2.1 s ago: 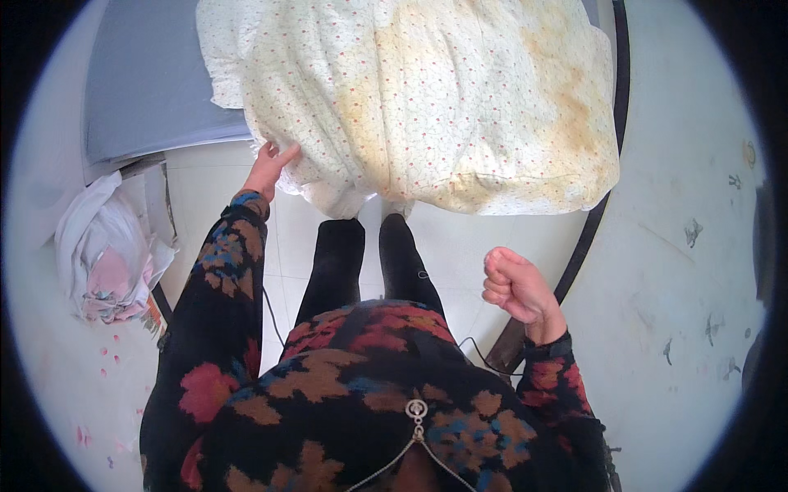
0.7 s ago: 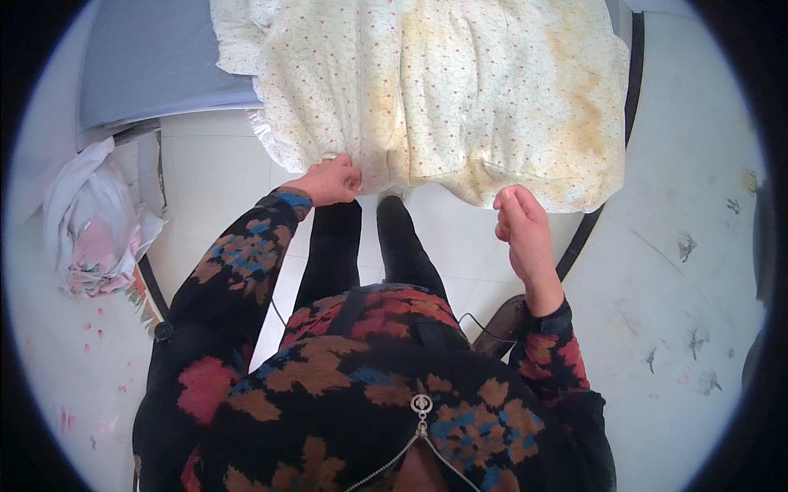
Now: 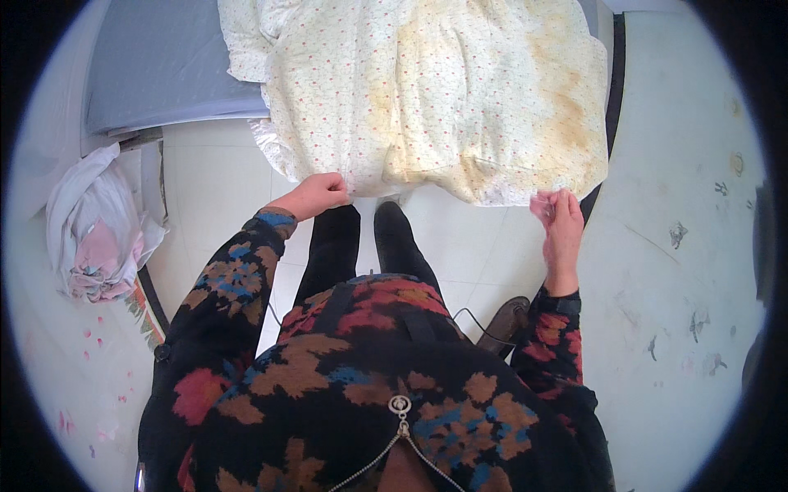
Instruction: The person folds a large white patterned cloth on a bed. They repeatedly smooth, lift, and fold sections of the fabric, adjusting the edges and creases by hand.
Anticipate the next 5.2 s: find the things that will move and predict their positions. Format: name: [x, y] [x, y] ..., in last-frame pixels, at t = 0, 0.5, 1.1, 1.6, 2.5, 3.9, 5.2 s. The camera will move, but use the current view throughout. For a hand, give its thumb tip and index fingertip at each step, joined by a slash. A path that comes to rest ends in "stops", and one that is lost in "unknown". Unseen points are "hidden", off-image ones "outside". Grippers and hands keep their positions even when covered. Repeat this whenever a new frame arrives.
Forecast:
white patterned quilt: [419, 93] [425, 85] [426, 84] [434, 95] [412, 88] [399, 109] [406, 81]
left hand: [345, 199]/[339, 200] [339, 204]/[331, 201] [328, 195]/[323, 196] [330, 211]/[328, 207] [328, 204]/[340, 210] [300, 337]/[320, 334] [289, 139]/[280, 121]
right hand: [560, 189]/[548, 197] [632, 285]/[625, 284] [657, 353]/[651, 360] [578, 312]/[572, 303] [306, 268]/[304, 263] [339, 243]/[328, 244] [356, 148]/[353, 160]

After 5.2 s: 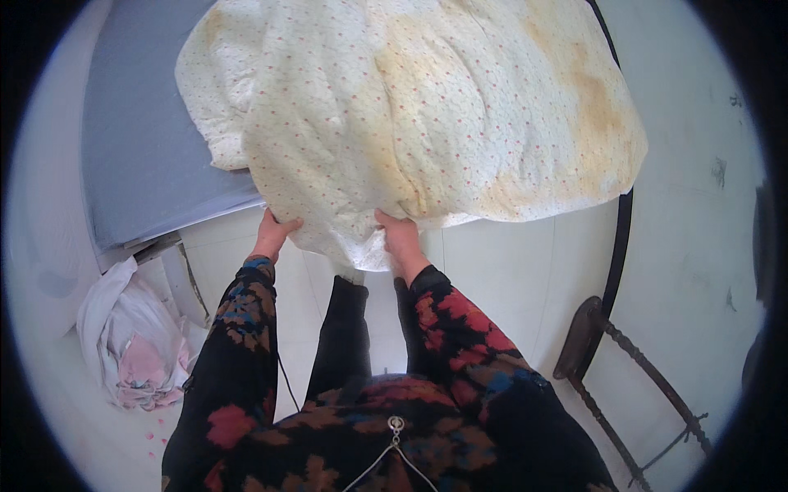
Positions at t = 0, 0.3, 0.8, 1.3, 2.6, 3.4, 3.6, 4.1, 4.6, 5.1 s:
white patterned quilt: [406, 117] [407, 124] [453, 108] [554, 31] [499, 41] [504, 47] [507, 35] [523, 27] [565, 20] [559, 23]
left hand: [301, 221]/[287, 203] [285, 270]/[285, 239] unknown
right hand: [376, 211]/[378, 225] [411, 248]/[415, 255] unknown

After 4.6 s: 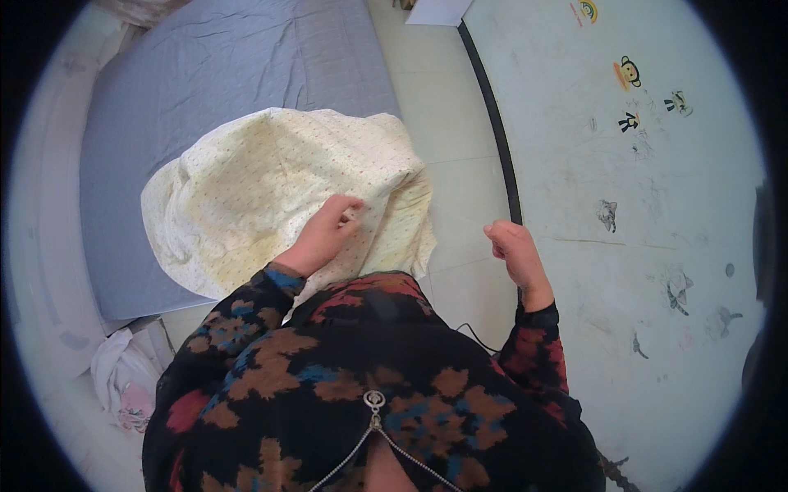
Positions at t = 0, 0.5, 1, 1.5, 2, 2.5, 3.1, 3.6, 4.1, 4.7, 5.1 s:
white patterned quilt: [295, 197] [299, 195] [291, 193] [277, 194] [281, 196] [282, 198] [272, 198] [269, 196] [273, 200] [269, 199] [264, 202]
white thread: hidden hidden hidden hidden [482, 189] hidden hidden hidden hidden hidden [415, 174]
left hand: [359, 224]/[362, 212] [383, 194]/[384, 194] [377, 193]/[380, 184] [376, 193]/[384, 176] [345, 213]/[350, 200] [341, 212]/[343, 203] [342, 217]/[338, 192] [337, 221]/[343, 197] [330, 232]/[333, 215] [312, 240]/[312, 223] [331, 228]/[330, 217]
right hand: [489, 229]/[500, 247] [481, 152]/[476, 160] [401, 189]/[397, 194] [396, 162]/[391, 167] [525, 153]/[521, 164] [391, 216]/[390, 197] [354, 187]/[352, 197] [353, 195]/[355, 200] [425, 190]/[426, 197] [429, 163]/[433, 167] [417, 158]/[422, 160]

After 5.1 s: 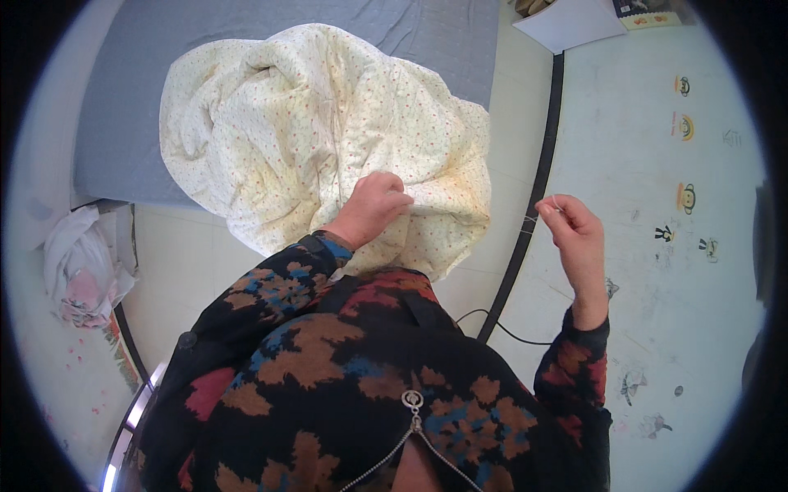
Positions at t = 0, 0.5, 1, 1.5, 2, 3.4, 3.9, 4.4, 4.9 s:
white patterned quilt: [332, 145] [326, 147] [319, 143] [326, 142] [327, 145] [323, 143] [316, 142] stops
white thread: [532, 219] hidden hidden hidden hidden [349, 235] [154, 302] [162, 338] [169, 360]
left hand: [402, 210]/[408, 199] [393, 215]/[394, 214] [387, 199]/[392, 195] [374, 214]/[379, 185] [378, 209]/[388, 184] [326, 227]/[328, 225] [141, 321]/[143, 317] [153, 365]/[154, 363] [169, 361]/[165, 357]
right hand: [544, 208]/[543, 210] [407, 219]/[399, 200] [409, 194]/[408, 195] [387, 207]/[388, 211] [395, 183]/[390, 194] [433, 255]/[401, 236] [353, 253]/[343, 253] [252, 270]/[253, 272] [253, 262]/[255, 264]

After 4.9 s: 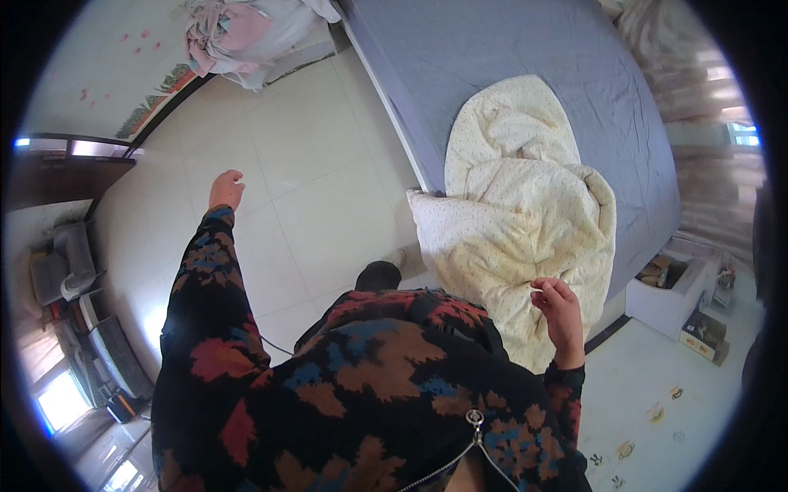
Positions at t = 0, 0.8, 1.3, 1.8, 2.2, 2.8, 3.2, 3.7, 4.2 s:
white patterned quilt: [520, 219] [520, 219] [520, 219] [513, 235] [516, 240] [501, 241] [509, 246] [507, 252] [520, 251]
white thread: [239, 183] [384, 203] [480, 213] hidden hidden hidden hidden hidden hidden
left hand: [240, 184]/[239, 176] [388, 209]/[392, 203] [482, 220]/[483, 212] [509, 220]/[494, 207] [508, 192]/[495, 188] [524, 224]/[528, 216] [524, 249]/[531, 245] [527, 250]/[527, 247] [532, 256]/[535, 239]
right hand: [548, 284]/[539, 283] [563, 403]/[548, 375] [600, 358]/[593, 365] [546, 307]/[548, 315] [571, 357]/[564, 358] [566, 359]/[560, 362] [567, 358]/[563, 358] [568, 356]/[564, 355] [573, 347]/[569, 346]

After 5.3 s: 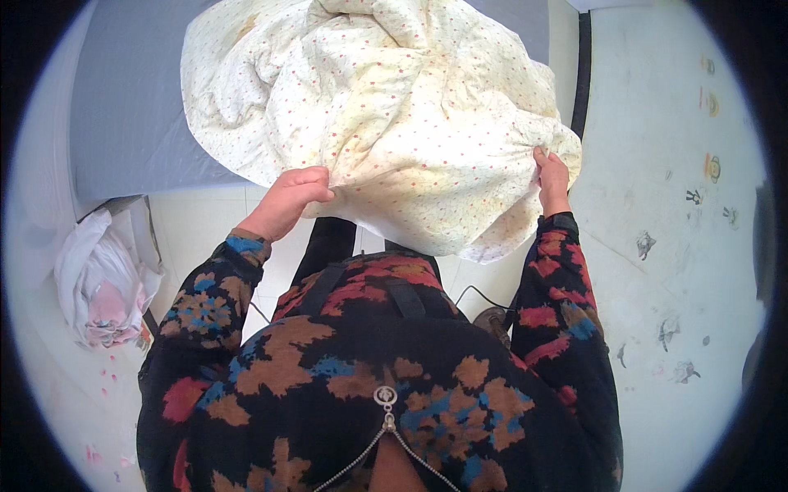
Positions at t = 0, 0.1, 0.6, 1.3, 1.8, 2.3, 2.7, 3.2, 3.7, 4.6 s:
white patterned quilt: [382, 123] [378, 124] [376, 116] [409, 108] [382, 101] [408, 116] [451, 125] [455, 126] [455, 128] [520, 122]
left hand: [328, 194]/[308, 200] [322, 195]/[305, 203] [336, 197]/[337, 206] [337, 206]/[342, 206] [310, 225]/[334, 202] [345, 182]/[337, 170] [379, 169]/[358, 160] [336, 194]/[331, 204] [309, 210]/[313, 213] [353, 183]/[351, 198]
right hand: [534, 149]/[532, 152] [534, 149]/[533, 153] [539, 143]/[539, 148] [461, 170]/[456, 164] [345, 189]/[340, 191] [338, 189]/[334, 200] [298, 218]/[300, 220] [307, 224]/[305, 214] [341, 191]/[329, 189] [326, 229]/[325, 232]

